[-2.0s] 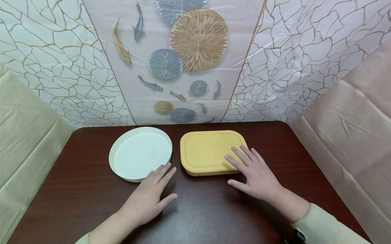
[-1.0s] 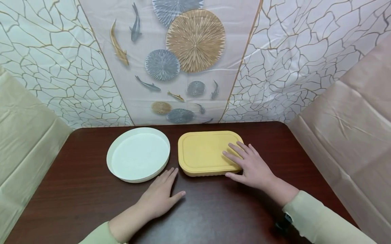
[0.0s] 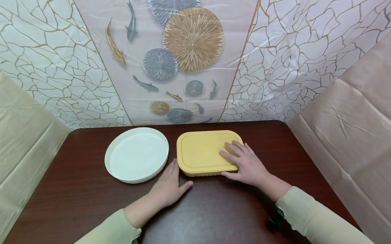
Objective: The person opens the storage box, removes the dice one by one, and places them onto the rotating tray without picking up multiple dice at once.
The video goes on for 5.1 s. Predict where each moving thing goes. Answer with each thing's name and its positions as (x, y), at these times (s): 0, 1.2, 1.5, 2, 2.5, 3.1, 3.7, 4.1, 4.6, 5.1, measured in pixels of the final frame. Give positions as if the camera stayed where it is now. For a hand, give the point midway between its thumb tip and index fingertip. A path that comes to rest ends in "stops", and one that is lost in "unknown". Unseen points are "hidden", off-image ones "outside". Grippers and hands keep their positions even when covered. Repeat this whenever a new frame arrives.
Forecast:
yellow box lid: (210, 150) (210, 150) (210, 150) (211, 151) (211, 150) (211, 149) (212, 148) (214, 141) (222, 132) (240, 130)
right hand: (224, 161) (226, 162) (226, 161) (228, 162) (228, 161) (231, 160) (233, 159) (235, 152) (248, 142) (269, 137)

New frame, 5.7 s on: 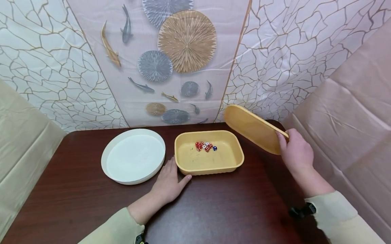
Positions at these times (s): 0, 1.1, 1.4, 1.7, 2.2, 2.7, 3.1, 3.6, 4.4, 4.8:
yellow box lid: (255, 129) (277, 144) (276, 146) (276, 149) (274, 152) (270, 152) (267, 152) stops
right hand: (285, 135) (303, 148) (304, 150) (303, 152) (300, 155) (297, 157) (293, 158) (291, 161) stops

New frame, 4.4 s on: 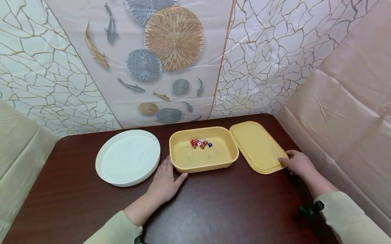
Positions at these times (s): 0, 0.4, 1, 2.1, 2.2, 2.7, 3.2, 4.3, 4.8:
right hand: (285, 156) (285, 154) (283, 144) (228, 132) (224, 132) (215, 139) (213, 143) stops

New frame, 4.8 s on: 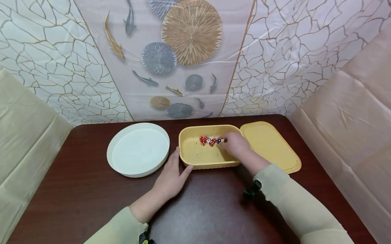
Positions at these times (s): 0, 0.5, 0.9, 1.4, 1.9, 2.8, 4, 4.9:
blue die: (219, 142) (216, 139) (211, 139) (206, 136) (196, 134) (171, 134) (145, 155) (145, 157)
left hand: (189, 155) (188, 160) (183, 162) (163, 158) (150, 158) (148, 158) unknown
right hand: (222, 142) (219, 140) (214, 139) (209, 137) (198, 135) (175, 134) (150, 154) (150, 147)

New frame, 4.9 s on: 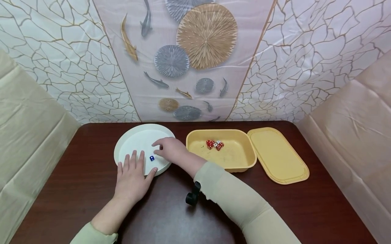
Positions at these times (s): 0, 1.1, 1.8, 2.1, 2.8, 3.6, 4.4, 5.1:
red die: (222, 144) (222, 144) (222, 144) (222, 144) (222, 144) (223, 142) (213, 137) (178, 140)
right hand: (158, 149) (220, 138) (224, 144) (225, 144) (226, 144) (227, 141) (216, 138) (181, 140)

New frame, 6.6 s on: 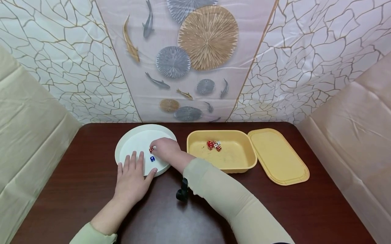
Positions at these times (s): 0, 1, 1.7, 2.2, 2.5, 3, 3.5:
right hand: (157, 150) (171, 138) (212, 138) (223, 142) (223, 147) stops

